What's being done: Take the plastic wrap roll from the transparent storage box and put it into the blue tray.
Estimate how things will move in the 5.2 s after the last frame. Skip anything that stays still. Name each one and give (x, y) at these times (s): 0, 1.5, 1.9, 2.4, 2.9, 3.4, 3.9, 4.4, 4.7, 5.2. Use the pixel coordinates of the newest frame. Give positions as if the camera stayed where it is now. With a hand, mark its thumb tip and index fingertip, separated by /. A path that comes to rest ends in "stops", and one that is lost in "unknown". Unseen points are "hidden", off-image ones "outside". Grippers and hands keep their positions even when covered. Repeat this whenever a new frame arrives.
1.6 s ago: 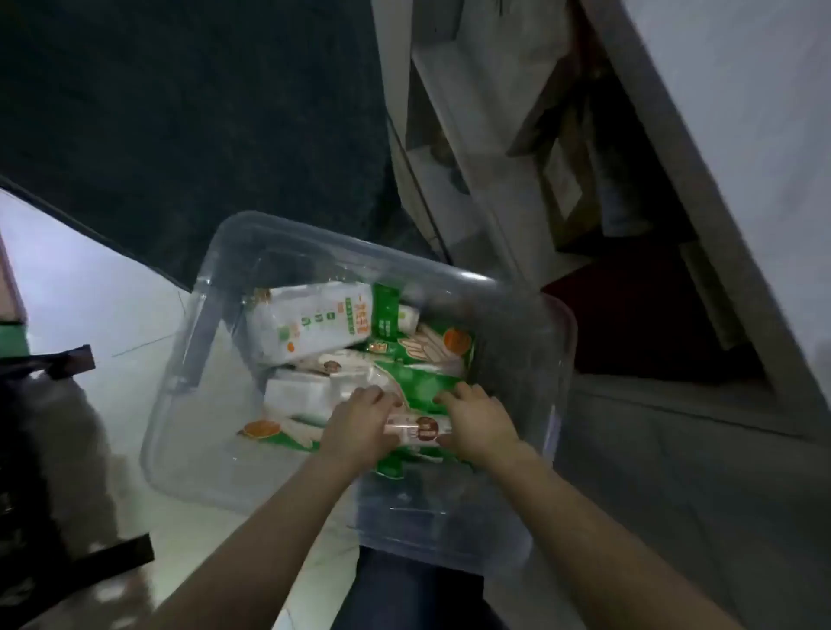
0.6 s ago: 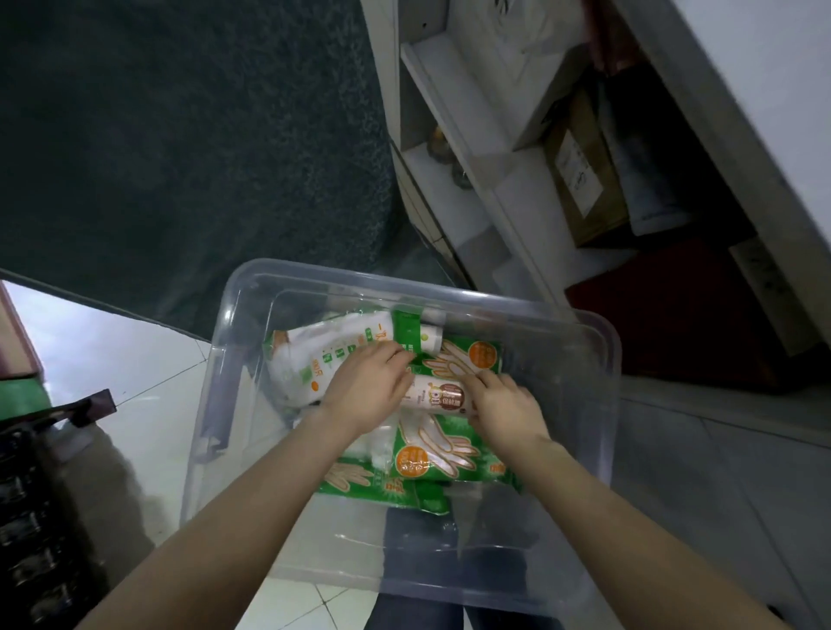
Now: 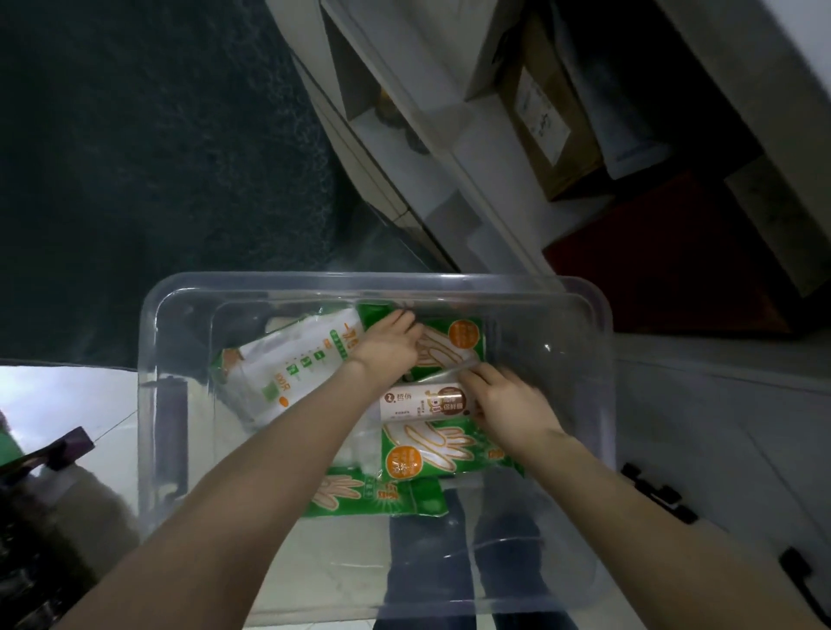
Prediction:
plastic wrap roll with cartoon label: (423, 401) (510, 519) outside hidden hidden hidden hidden hidden hidden hidden
plastic wrap roll with brown-dotted label: hidden hidden (377, 354) outside hidden hidden hidden hidden hidden outside
bunch of green and white glove packs: (305, 360) (283, 352) (315, 370) (357, 392) stops
left hand: (393, 359)/(414, 333) (369, 378)/(382, 342) (376, 413)/(384, 361) unknown
right hand: (478, 402)/(460, 369) (501, 438)/(493, 402) (540, 457)/(527, 402) outside unknown

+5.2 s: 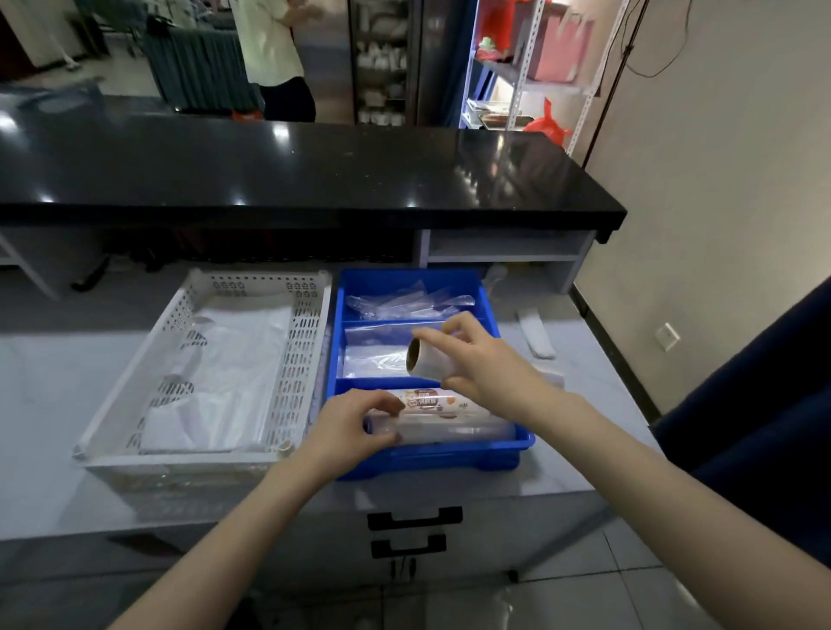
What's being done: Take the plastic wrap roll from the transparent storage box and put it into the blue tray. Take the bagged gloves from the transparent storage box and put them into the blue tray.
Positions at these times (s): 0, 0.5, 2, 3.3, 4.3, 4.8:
plastic wrap roll with brown-dotted label: (439, 427) (411, 450) stops
unlabelled clear plastic wrap roll: (474, 368) (443, 402) hidden hidden hidden hidden
left hand: (400, 438)/(405, 411) (369, 433)/(367, 396) outside outside outside outside
right hand: (444, 380)/(415, 330) (403, 429)/(385, 385) outside outside outside outside

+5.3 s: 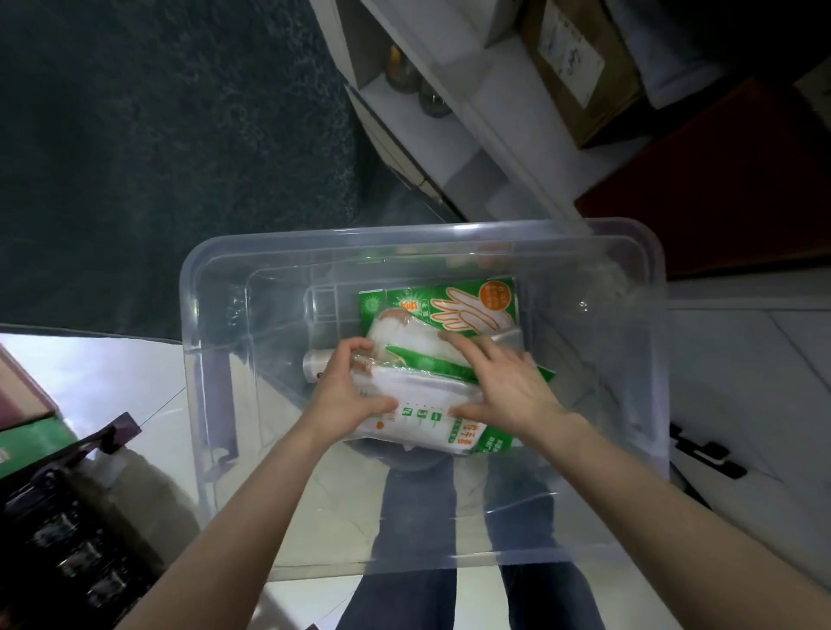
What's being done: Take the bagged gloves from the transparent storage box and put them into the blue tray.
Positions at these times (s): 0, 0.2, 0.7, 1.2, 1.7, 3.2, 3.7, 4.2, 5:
bunch of green and white glove packs: (426, 392) (436, 390) (476, 376) hidden hidden hidden hidden hidden hidden
left hand: (397, 407)/(374, 349) (410, 394)/(385, 349) (423, 372)/(380, 336) unknown
right hand: (452, 413)/(445, 328) (477, 431)/(477, 338) (539, 391)/(521, 327) unknown

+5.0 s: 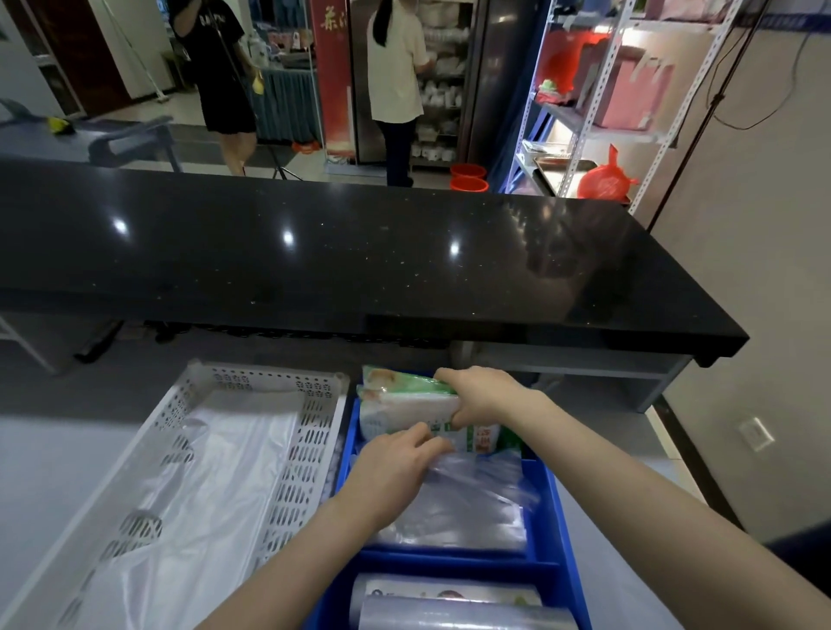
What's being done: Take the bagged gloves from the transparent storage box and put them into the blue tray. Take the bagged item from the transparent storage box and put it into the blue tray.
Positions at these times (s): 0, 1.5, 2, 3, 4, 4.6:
loose clear plastic gloves: (470, 474) (432, 445) (436, 445) (425, 442) hidden hidden
left hand: (430, 478)/(450, 453) (396, 463)/(406, 434) (414, 440)/(398, 456) (402, 440)/(395, 446) outside outside
right hand: (450, 422)/(432, 380) (461, 438)/(456, 436) (463, 460)/(463, 463) (447, 456)/(444, 442) outside outside

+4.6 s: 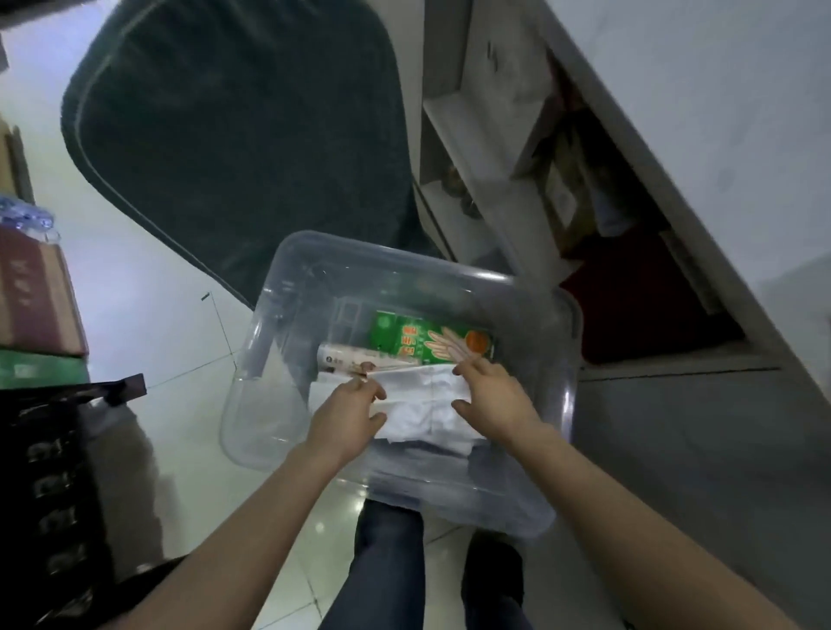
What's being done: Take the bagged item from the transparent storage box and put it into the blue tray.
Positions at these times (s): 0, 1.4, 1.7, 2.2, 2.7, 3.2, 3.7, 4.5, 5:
white bundle in clear bag: (413, 400) (418, 388) (471, 338) hidden outside outside outside outside outside
left hand: (381, 413)/(383, 395) (392, 387)/(398, 375) (434, 335)/(440, 323) outside unknown
right hand: (454, 400)/(455, 368) (450, 394)/(447, 381) (507, 359)/(510, 340) unknown

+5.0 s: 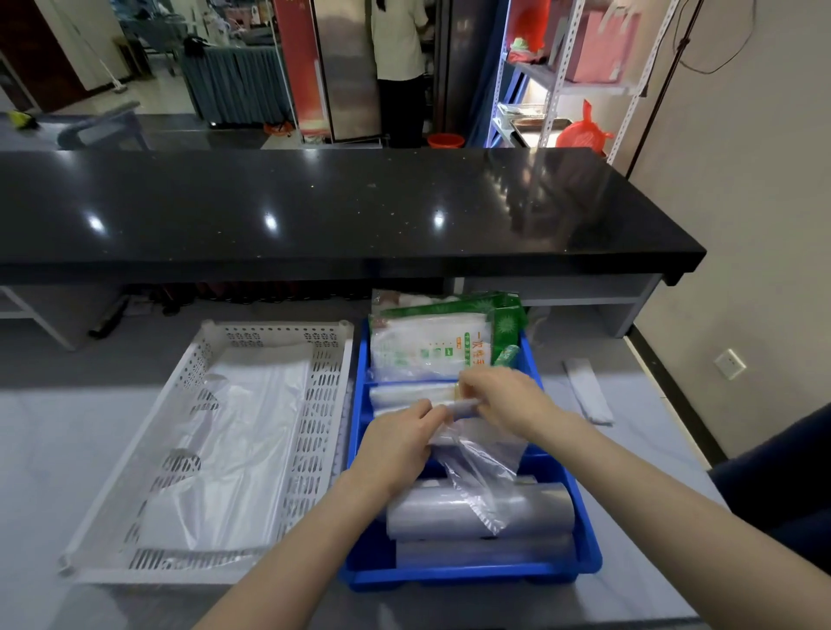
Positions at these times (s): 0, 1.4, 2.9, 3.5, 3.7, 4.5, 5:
white bundle in clear bag: (435, 397) (440, 417) (444, 425) (449, 421) (453, 425) (463, 428) (463, 428)
folded stack of clear plastic bags: (470, 455) (442, 430) (444, 430) (449, 426) (453, 429) (464, 431) (464, 431)
left hand: (427, 442)/(448, 416) (425, 444)/(428, 387) (424, 443)/(414, 415) (411, 446)/(420, 413) (413, 449)/(422, 410) (395, 441)/(387, 435) (177, 528)/(179, 513)
right hand: (474, 405)/(472, 402) (493, 438)/(458, 408) (479, 444)/(474, 408) (483, 446)/(462, 383) (493, 450)/(473, 395) (514, 432)/(503, 387) (233, 499)/(228, 467)

